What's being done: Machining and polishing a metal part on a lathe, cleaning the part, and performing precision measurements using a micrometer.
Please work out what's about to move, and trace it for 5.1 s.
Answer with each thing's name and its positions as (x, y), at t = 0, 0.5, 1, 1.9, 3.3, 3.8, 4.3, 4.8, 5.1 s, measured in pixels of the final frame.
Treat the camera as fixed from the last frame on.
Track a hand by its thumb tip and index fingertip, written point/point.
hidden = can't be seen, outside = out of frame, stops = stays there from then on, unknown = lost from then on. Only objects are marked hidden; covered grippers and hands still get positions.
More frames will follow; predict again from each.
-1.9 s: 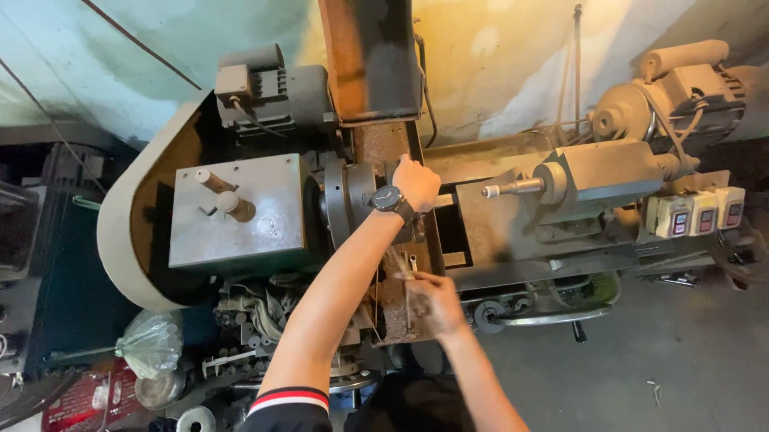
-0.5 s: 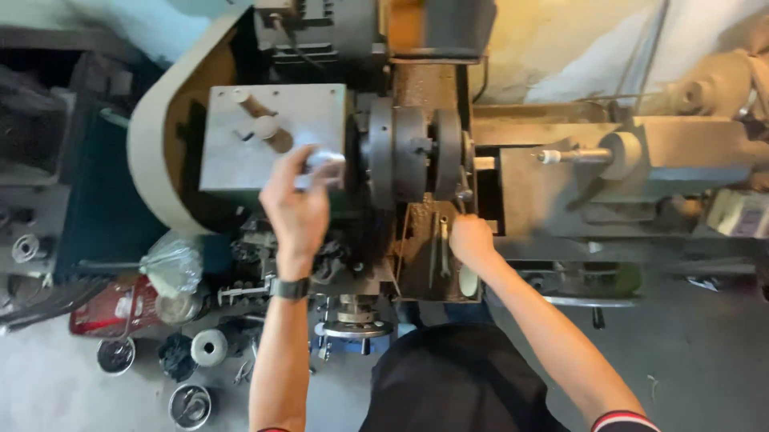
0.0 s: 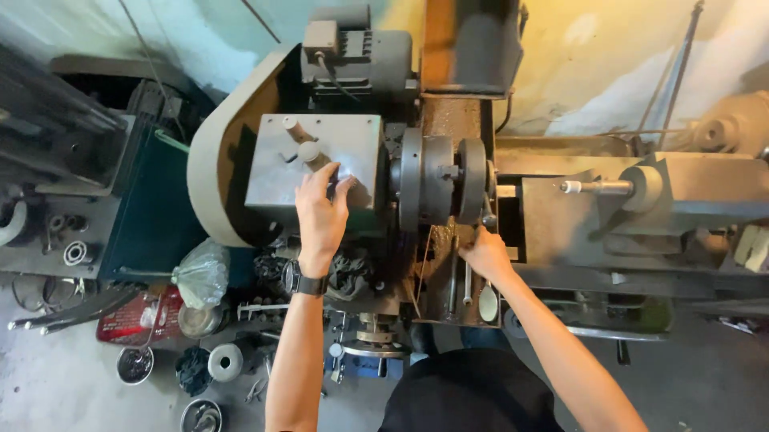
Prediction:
steel connecting rod: (489, 202) (489, 202) (489, 202) (489, 202) (489, 202) (489, 202) (475, 181) (473, 188) (467, 221)
small combination wrench: (467, 281) (515, 235) (506, 208) (490, 201) (466, 271) stops
round lathe chuck with fixture plate: (437, 180) (447, 172) (442, 168) (441, 159) (435, 159) (433, 155) (431, 152) (433, 156) (430, 162)
left hand: (345, 180)/(333, 164) (493, 237)/(493, 198) (480, 206)/(486, 187) (498, 154)/(490, 143) (498, 148)/(491, 131) (493, 150)/(488, 137) stops
right hand: (462, 250)/(475, 242) (489, 250)/(490, 234) (485, 232)/(485, 200) (479, 218)/(479, 204) (486, 261)/(489, 238) (483, 193)/(474, 190) (485, 174)/(483, 170) (477, 202)/(476, 193) (507, 216)/(504, 207)

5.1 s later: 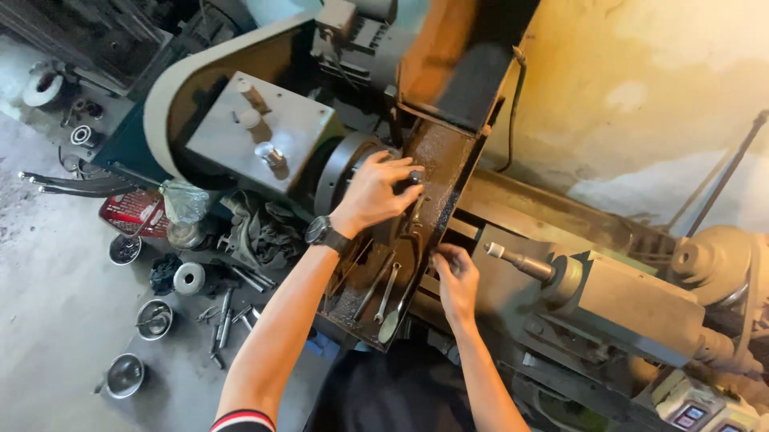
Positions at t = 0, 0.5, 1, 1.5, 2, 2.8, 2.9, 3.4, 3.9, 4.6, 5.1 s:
steel connecting rod: (380, 244) (276, 321) (192, 389) (177, 400) (93, 391) (141, 366) (145, 364) (166, 353) (179, 358) (153, 385) (228, 355)
steel pin with needle bearing: (269, 155) (269, 155) (269, 155) (269, 155) (269, 155) (269, 155) (269, 155) (269, 155) (269, 155) (269, 155) (301, 231)
olive-grey rag: (262, 235) (262, 235) (267, 225) (181, 259) (228, 319) (241, 363) (250, 349) (182, 366) (290, 349) (258, 228) (266, 226)
round lathe chuck with fixture plate: (354, 175) (365, 191) stops
left hand: (418, 188)/(417, 174) (292, 340)/(277, 317) (216, 378)/(230, 378) (202, 391)/(214, 395) (126, 389)/(138, 367) outside (106, 428)/(102, 420) (187, 352)/(194, 342) (205, 363)/(224, 343) (176, 373)/(176, 354) (248, 347)/(256, 329)
right hand: (438, 257)/(440, 247) (326, 266)/(325, 257) (238, 267)/(255, 266) (56, 257)/(67, 257) (150, 364)/(157, 292) (177, 425)/(161, 406) (199, 382)/(180, 357) outside/(49, 426) (229, 373)/(240, 338) (226, 239)/(214, 213) (279, 162)/(279, 155)

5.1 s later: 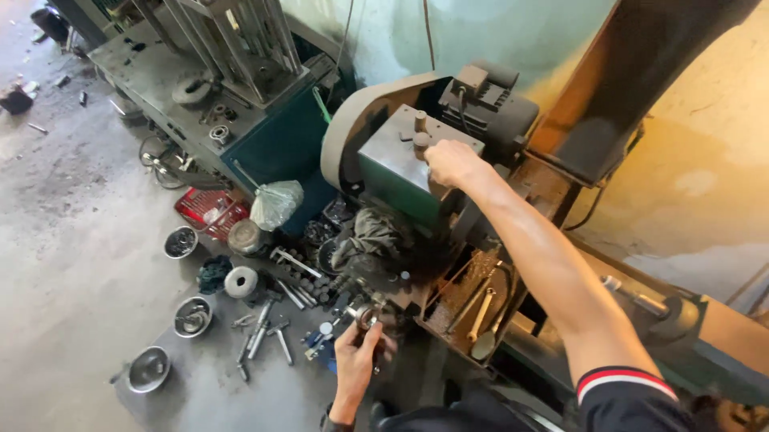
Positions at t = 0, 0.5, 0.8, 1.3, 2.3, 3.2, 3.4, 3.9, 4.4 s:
steel connecting rod: (364, 325) (431, 306) (471, 300) (483, 296) (528, 310) (534, 313) (535, 314) (533, 312) (549, 337)
steel pin with needle bearing: (453, 232) (477, 304) (488, 298) (496, 294) (555, 304) (563, 305) (562, 305) (553, 302) (574, 308)
left hand: (375, 325)/(380, 312) (419, 305)/(422, 282) (463, 302)/(462, 277) (485, 300)/(480, 275) (531, 315)/(523, 291) (536, 320)/(530, 300) (536, 319)/(532, 300) (534, 325)/(530, 307) (549, 328)/(549, 324)
right hand: (439, 174)/(436, 169) (474, 314)/(469, 295) (486, 309)/(485, 287) (496, 307)/(494, 286) (567, 271)/(529, 289) (588, 280)/(548, 292) (579, 281)/(546, 293) (574, 277)/(547, 294) (610, 277)/(579, 307)

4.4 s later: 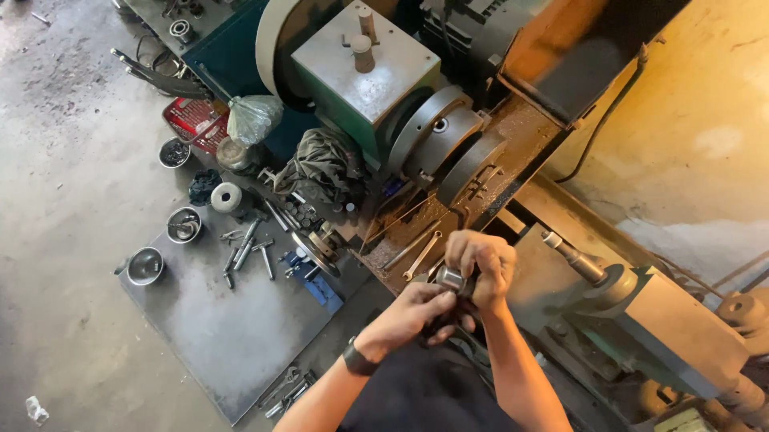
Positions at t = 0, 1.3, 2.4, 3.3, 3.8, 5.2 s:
steel connecting rod: (452, 300) (426, 273) (431, 263) (433, 297) (411, 249) (416, 249)
steel pin with needle bearing: (452, 278) (438, 264) (435, 237) (432, 255) hidden hidden
left hand: (451, 291)/(458, 286) (420, 275)/(417, 267) (433, 290)/(429, 264) (412, 290)/(416, 249) (411, 225)/(374, 182) (421, 234)/(379, 178)
right hand: (497, 249)/(471, 276) (430, 260)/(428, 228) (458, 222)/(440, 246) (457, 240)/(450, 264) (425, 253)/(423, 278) (433, 237)/(423, 266)

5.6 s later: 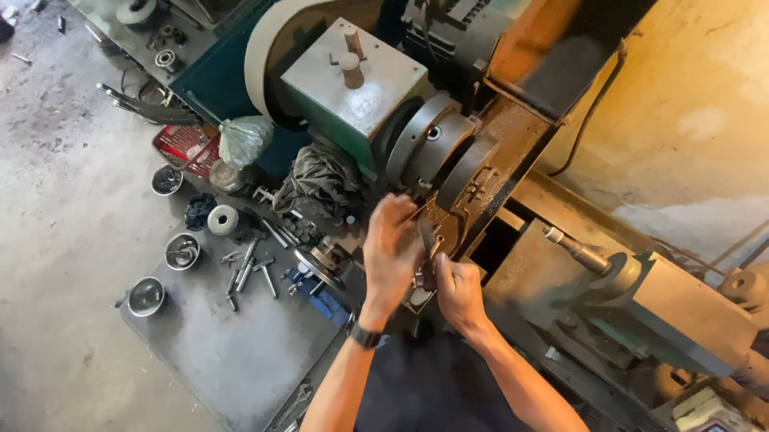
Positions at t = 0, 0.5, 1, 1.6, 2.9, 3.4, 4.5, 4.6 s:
steel connecting rod: (428, 252) (433, 279) (436, 283) (419, 287) (422, 286) (406, 283) (387, 321) (375, 316)
steel pin with needle bearing: hidden (433, 272) (438, 275) (426, 279) (427, 278) (412, 275) (397, 317) (387, 312)
left hand: (425, 245)/(387, 198) (454, 312)/(425, 220) (450, 307)/(448, 285) (422, 289)/(425, 291) (427, 294)/(429, 284) (416, 285)/(417, 278) (405, 337)/(401, 301) (396, 328)/(392, 308)
right hand: (439, 258)/(437, 288) (453, 246)/(446, 272) (461, 249)/(451, 280) (423, 293)/(416, 263) (415, 289)/(406, 265) (408, 281)/(404, 262) (410, 325)/(399, 295) (414, 293)/(406, 264)

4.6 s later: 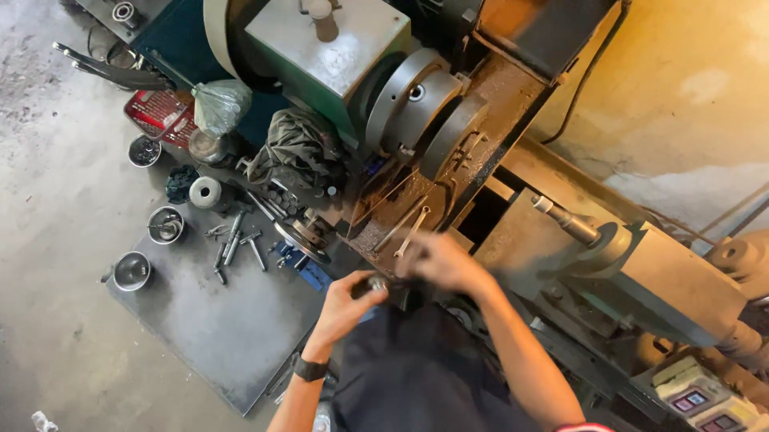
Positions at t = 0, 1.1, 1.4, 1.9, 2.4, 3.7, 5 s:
steel connecting rod: (364, 289) (358, 280) (372, 280) (380, 282) (379, 285) (375, 270) (378, 270)
steel pin with needle bearing: (376, 284) (357, 266) (372, 271) (380, 271) (378, 270) (373, 259) (379, 257)
left hand: (386, 300)/(382, 281) (351, 270)/(361, 260) (372, 272)/(374, 264) (380, 274)/(382, 266) (375, 272)/(379, 265) (374, 265)/(375, 259) (375, 262)/(381, 253)
right hand: (404, 265)/(394, 235) (390, 265)/(386, 250) (393, 276)/(384, 267) (397, 275)/(382, 259) (395, 269)/(384, 257) (390, 268)/(377, 252) (396, 256)/(386, 238)

